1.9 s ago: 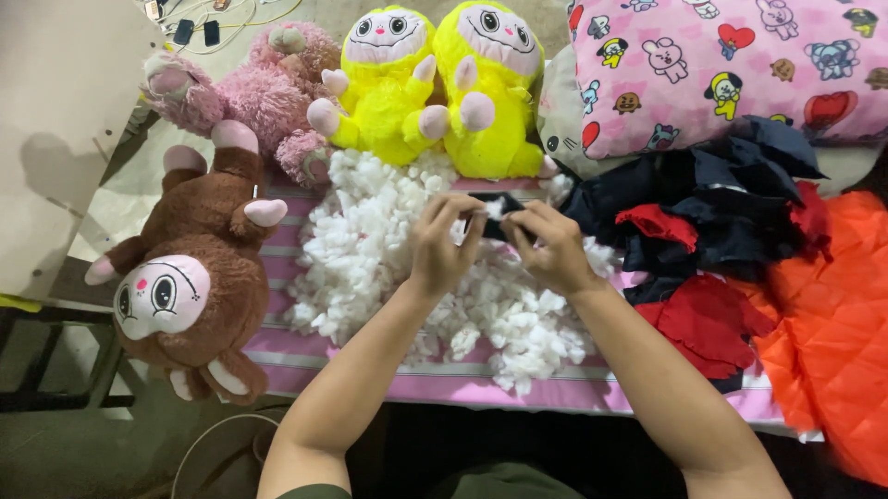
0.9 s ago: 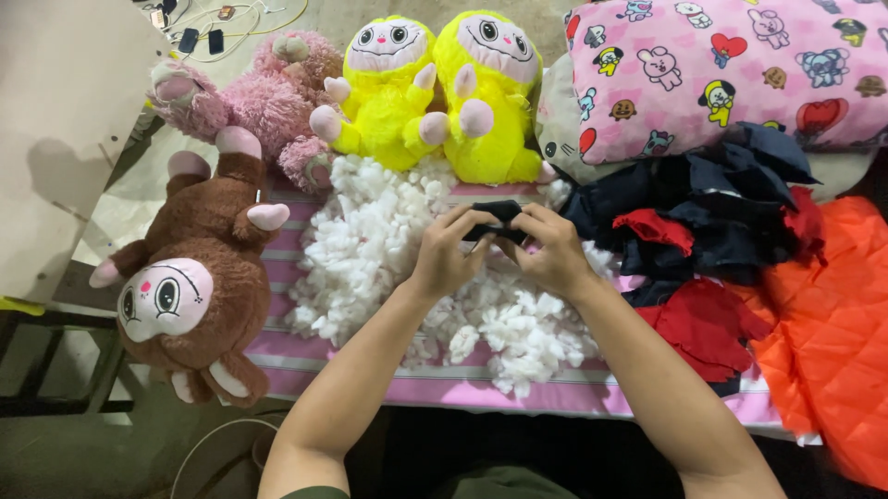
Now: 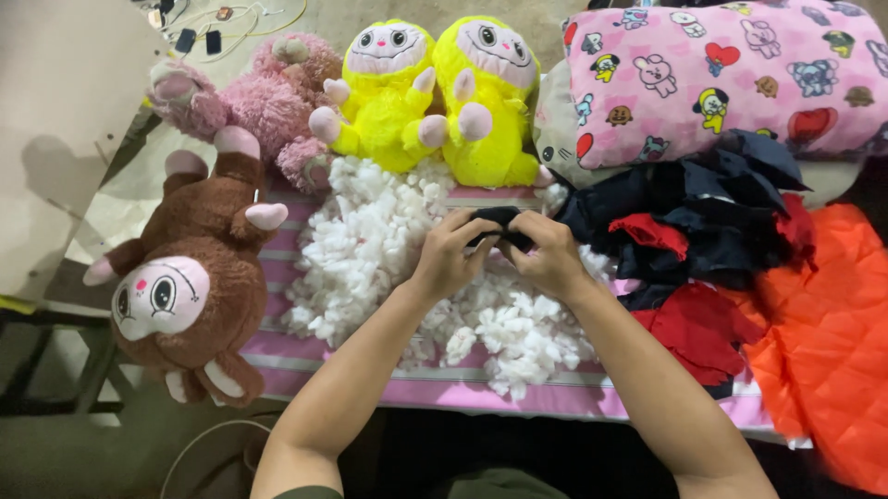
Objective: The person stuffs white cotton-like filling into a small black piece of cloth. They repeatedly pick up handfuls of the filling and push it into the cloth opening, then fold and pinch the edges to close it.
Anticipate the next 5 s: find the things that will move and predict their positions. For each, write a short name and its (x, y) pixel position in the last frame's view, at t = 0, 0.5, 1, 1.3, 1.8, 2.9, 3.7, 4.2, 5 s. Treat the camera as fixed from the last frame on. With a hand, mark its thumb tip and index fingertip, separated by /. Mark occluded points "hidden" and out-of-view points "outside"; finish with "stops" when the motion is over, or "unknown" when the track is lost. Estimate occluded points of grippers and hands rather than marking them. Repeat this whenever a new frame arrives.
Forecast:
small black cloth piece: (497, 226) (506, 218) (507, 218) (508, 220) (507, 216) (534, 198) (525, 201) (509, 206) (506, 209)
tuft of white filling: hidden hidden hidden hidden hidden hidden (473, 224) (483, 230) (497, 227)
left hand: (497, 236)/(500, 228) (452, 234)/(440, 204) (464, 210)/(447, 183) (460, 226)/(453, 204) (472, 234)/(454, 191) (469, 223)/(467, 207) (470, 219)/(490, 212) (488, 231)/(497, 230) (490, 238)/(498, 233)
right hand: (505, 241)/(507, 236) (507, 232)/(523, 233) (508, 233)/(524, 235) (507, 233)/(526, 236) (508, 230)/(525, 232) (525, 212)/(542, 211) (518, 214)/(534, 210) (504, 225)/(520, 215) (504, 228)/(516, 223)

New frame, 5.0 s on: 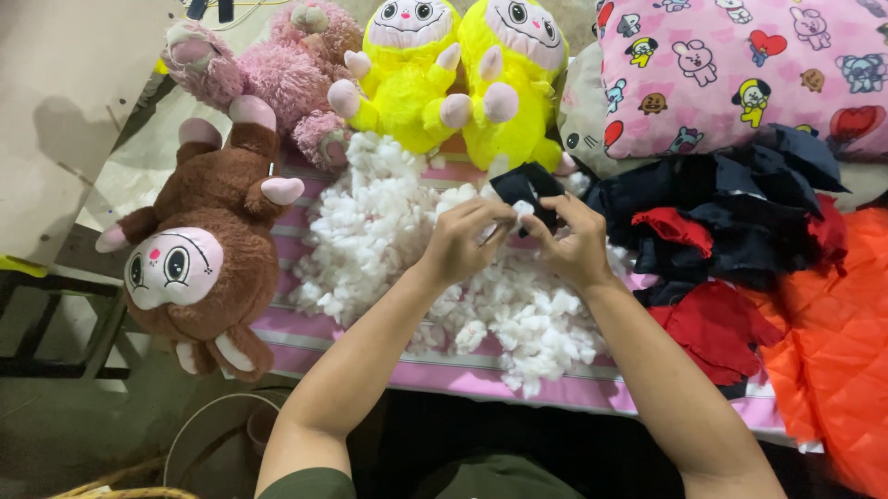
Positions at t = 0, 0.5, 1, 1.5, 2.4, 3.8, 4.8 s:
small black cloth piece: (529, 194) (561, 176) (555, 179) (528, 196) (516, 208) stops
tuft of white filling: (519, 212) (534, 201) (534, 203) (515, 204) hidden hidden hidden
left hand: (511, 223)/(520, 218) (513, 221)/(511, 223) (506, 211)/(514, 207) (499, 209)/(508, 198) (514, 223)/(514, 206) (511, 221)/(506, 186) (507, 212)/(505, 204)
right hand: (525, 214)/(538, 209) (558, 189)/(566, 189) (564, 191)/(559, 195) (525, 218)/(533, 206) (524, 217)/(523, 212) (520, 227)/(521, 216) (515, 229)/(527, 220)

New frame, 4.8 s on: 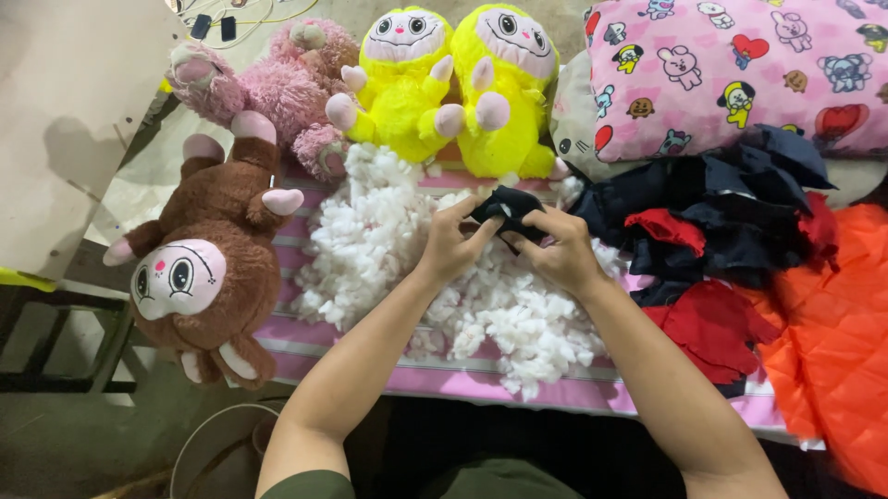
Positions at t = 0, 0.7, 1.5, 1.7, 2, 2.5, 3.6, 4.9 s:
small black cloth piece: (508, 212) (505, 214) (510, 214) (521, 203) (528, 203) (551, 189) (539, 188) (538, 190)
left hand: (501, 216)/(499, 209) (501, 218)/(497, 210) (502, 219)/(496, 205) (516, 213)/(510, 178) (370, 112)/(391, 82) (441, 110)/(425, 106) (511, 219)/(514, 213) (492, 194)/(494, 183)
right hand: (509, 233)/(521, 223) (504, 230)/(515, 229) (514, 237)/(519, 223) (520, 223)/(527, 214) (527, 222)/(535, 210) (541, 204)/(557, 196) (525, 213)/(550, 191) (536, 214)/(545, 192)

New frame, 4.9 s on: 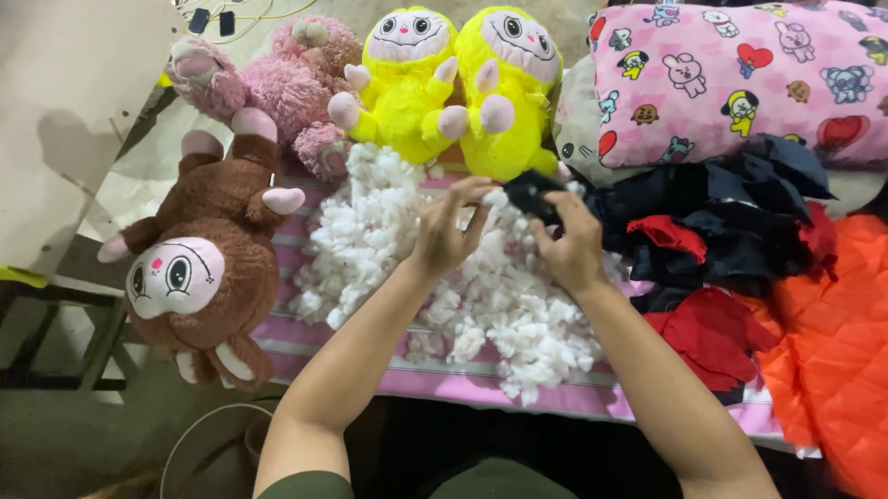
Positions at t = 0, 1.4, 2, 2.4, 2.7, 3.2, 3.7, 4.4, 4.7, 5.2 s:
small black cloth piece: (536, 195) (511, 215) (509, 215) (509, 212) (513, 215) (509, 223) (522, 218) (509, 227) (510, 231) (518, 230)
tuft of white filling: (495, 198) (506, 215) (506, 223) hidden hidden hidden hidden hidden hidden hidden
left hand: (490, 199)/(492, 188) (500, 208)/(508, 206) (497, 216)/(505, 215) (503, 231)/(508, 210) (498, 216)/(517, 213) (489, 231)/(500, 225) (504, 220)/(521, 206) (506, 219)/(510, 192) (501, 227)/(514, 219) (488, 225)/(502, 234)
right hand: (534, 219)/(543, 197) (507, 233)/(509, 225) (520, 225)/(517, 220) (527, 218)/(516, 215) (514, 226)/(523, 225) (521, 235)/(516, 228) (524, 232)/(517, 210) (515, 235)/(518, 212) (522, 230)/(515, 212) (522, 231)/(513, 212)

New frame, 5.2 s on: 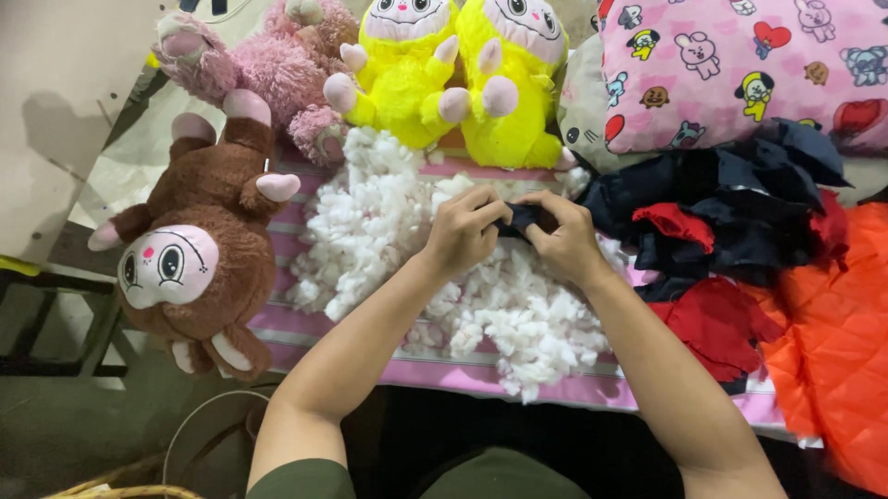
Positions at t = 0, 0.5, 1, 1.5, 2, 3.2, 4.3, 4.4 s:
small black cloth piece: (522, 219) (519, 213) (509, 205) (504, 214) (503, 210) (499, 218) (516, 206) (511, 206)
left hand: (490, 213)/(505, 223) (516, 219)/(517, 185) (503, 212)/(512, 183) (497, 212)/(508, 195) (499, 200)/(502, 186) (505, 207)/(507, 180) (500, 199)/(510, 179) (500, 200)/(507, 183)
right hand: (525, 219)/(517, 200) (541, 203)/(527, 190) (533, 206)/(523, 183) (523, 213)/(512, 191) (529, 215)/(514, 183) (520, 218)/(506, 200) (533, 206)/(528, 188) (527, 205)/(516, 180)

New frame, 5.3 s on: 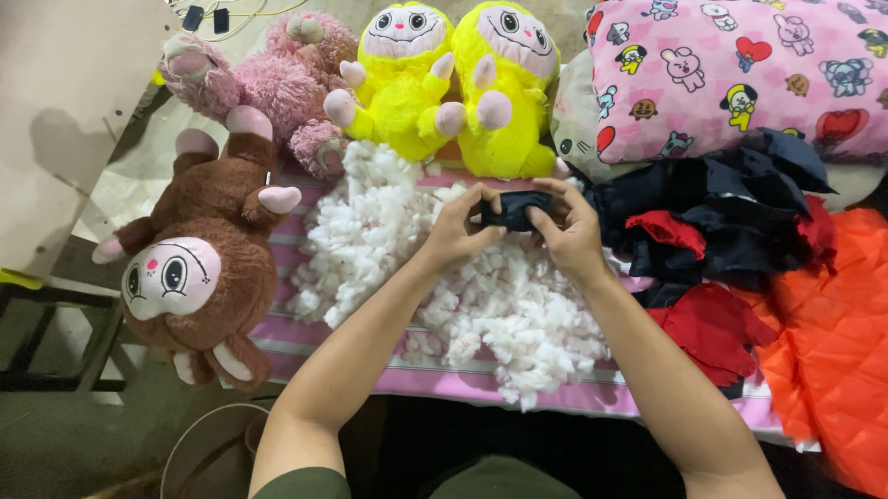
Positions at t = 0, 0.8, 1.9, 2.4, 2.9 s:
left hand: (502, 227)/(496, 208) (510, 218)/(507, 192) (513, 225)/(510, 206) (514, 224)/(507, 196) (513, 221)/(505, 189)
right hand: (530, 209)/(535, 179) (526, 213)/(529, 201) (546, 198)/(541, 211) (531, 208)/(532, 210) (536, 204)/(535, 201)

